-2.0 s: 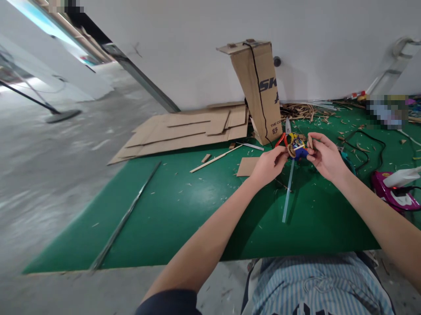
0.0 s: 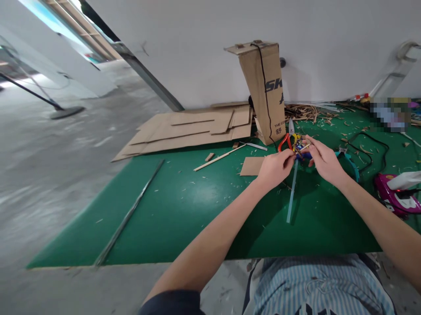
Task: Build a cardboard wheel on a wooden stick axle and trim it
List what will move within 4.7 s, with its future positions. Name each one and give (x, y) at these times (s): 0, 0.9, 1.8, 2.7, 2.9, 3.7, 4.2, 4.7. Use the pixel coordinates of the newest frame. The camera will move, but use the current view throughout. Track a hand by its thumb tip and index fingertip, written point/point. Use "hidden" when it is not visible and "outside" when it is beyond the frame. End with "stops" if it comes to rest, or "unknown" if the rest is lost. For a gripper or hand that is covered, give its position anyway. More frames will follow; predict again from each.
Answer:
right hand: (308, 144)/(301, 137) (311, 145)/(307, 144) (308, 149)/(301, 142) (308, 152)/(300, 144) (308, 152)/(300, 145) (309, 149)/(301, 145) (309, 149)/(299, 142) (307, 150)/(298, 142)

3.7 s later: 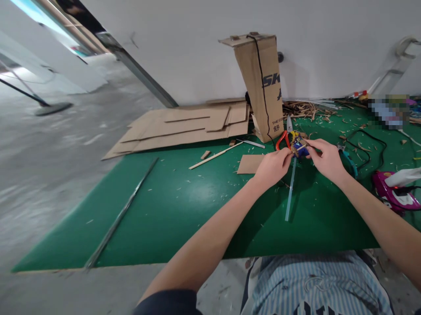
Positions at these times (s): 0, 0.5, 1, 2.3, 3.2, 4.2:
left hand: (290, 155)/(290, 160) (290, 155)/(289, 160) (291, 153)/(288, 160) (288, 152)/(291, 151) (289, 151)/(288, 151) (286, 151)/(286, 158)
right hand: (307, 147)/(299, 143) (307, 147)/(297, 139) (305, 148)/(296, 140) (305, 150)/(297, 142) (306, 145)/(301, 140) (297, 159)/(289, 140)

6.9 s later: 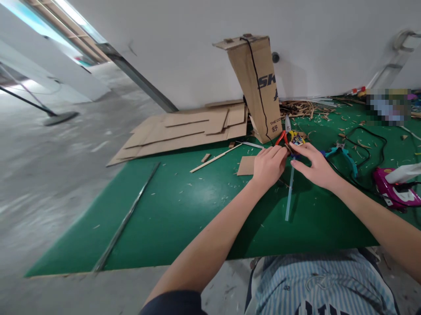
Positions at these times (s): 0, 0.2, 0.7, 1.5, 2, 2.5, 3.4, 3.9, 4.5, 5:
left hand: (283, 154)/(286, 155) (283, 151)/(286, 154) (286, 150)/(286, 158) (286, 151)/(287, 156) (289, 151)/(286, 160) (291, 148)/(288, 158) (297, 153)/(292, 150) (296, 153)/(295, 142) (297, 156)/(297, 142) (298, 159)/(297, 143)
right hand: (292, 162)/(285, 144) (293, 161)/(286, 142) (296, 157)/(287, 147) (296, 160)/(285, 144) (302, 160)/(287, 144) (304, 151)/(293, 141) (299, 152)/(292, 147) (301, 154)/(291, 147) (300, 154)/(290, 144) (298, 153)/(292, 143)

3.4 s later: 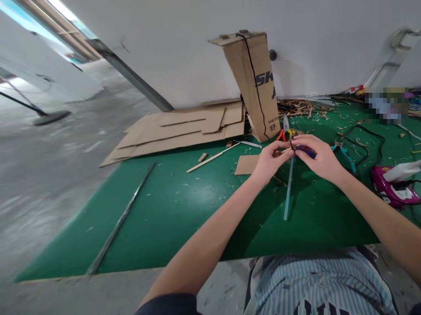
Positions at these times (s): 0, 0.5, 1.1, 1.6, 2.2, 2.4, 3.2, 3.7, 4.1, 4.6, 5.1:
cardboard wheel discs on wooden stick axle: (293, 145) (293, 146) (294, 147) (294, 148) (296, 150) (296, 152) (298, 153) (294, 149) stops
left hand: (295, 152)/(290, 149) (294, 152)/(293, 141) (295, 154)/(295, 140) (296, 158)/(295, 142) (295, 159)/(298, 145) (295, 159)/(297, 145) (295, 161)/(298, 147) (292, 155)/(293, 142) (293, 157)/(293, 140) (293, 154)/(291, 142) (289, 150)/(292, 147)
right hand: (298, 151)/(290, 146) (299, 153)/(289, 146) (298, 152)/(289, 143) (296, 152)/(290, 142) (295, 148)/(294, 144) (295, 147)/(295, 147) (296, 144)/(298, 155) (298, 148)/(296, 148) (300, 147)/(297, 148) (302, 144)/(300, 145) (301, 145)/(299, 145)

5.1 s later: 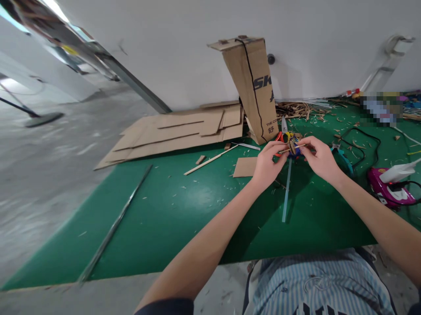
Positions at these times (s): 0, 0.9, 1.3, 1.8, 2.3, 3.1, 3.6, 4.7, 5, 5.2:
left hand: (287, 152)/(290, 150) (291, 156)/(291, 145) (289, 156)/(293, 146) (289, 156)/(294, 146) (291, 157)/(295, 147) (289, 154)/(290, 148) (294, 161)/(291, 151) (293, 159)/(293, 147) (291, 155)/(290, 146) (290, 152)/(289, 145)
right hand: (299, 147)/(297, 147) (295, 152)/(294, 150) (292, 154)/(295, 147) (294, 154)/(293, 147) (294, 154)/(293, 148) (295, 155)/(292, 149) (297, 153)/(294, 150) (293, 155)/(292, 149) (293, 159)/(286, 148) (292, 160)/(287, 149)

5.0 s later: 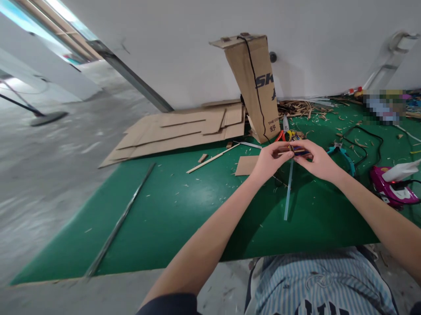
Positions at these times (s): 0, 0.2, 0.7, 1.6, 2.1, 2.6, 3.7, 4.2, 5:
cardboard wheel discs on wooden stick axle: (292, 151) (292, 152) (295, 151) (294, 147) (292, 150) (292, 150) (274, 137) (272, 145) (274, 145)
blue hot glue gun: (298, 151) (298, 151) (298, 151) (298, 151) (298, 151) (298, 151) (307, 141) stops
left hand: (293, 153)/(292, 145) (292, 150)/(291, 144) (295, 156)/(293, 142) (289, 149)/(288, 146) (289, 150)/(290, 151) (289, 149)/(289, 151) (270, 138)/(269, 139) (271, 134)/(271, 151) (273, 138)/(273, 140)
right hand: (294, 157)/(288, 146) (294, 159)/(288, 147) (293, 160)/(292, 148) (299, 151)/(296, 147) (295, 155)/(292, 152) (295, 155)/(292, 151) (310, 149)/(309, 136) (307, 150)/(307, 140) (306, 151)/(305, 139)

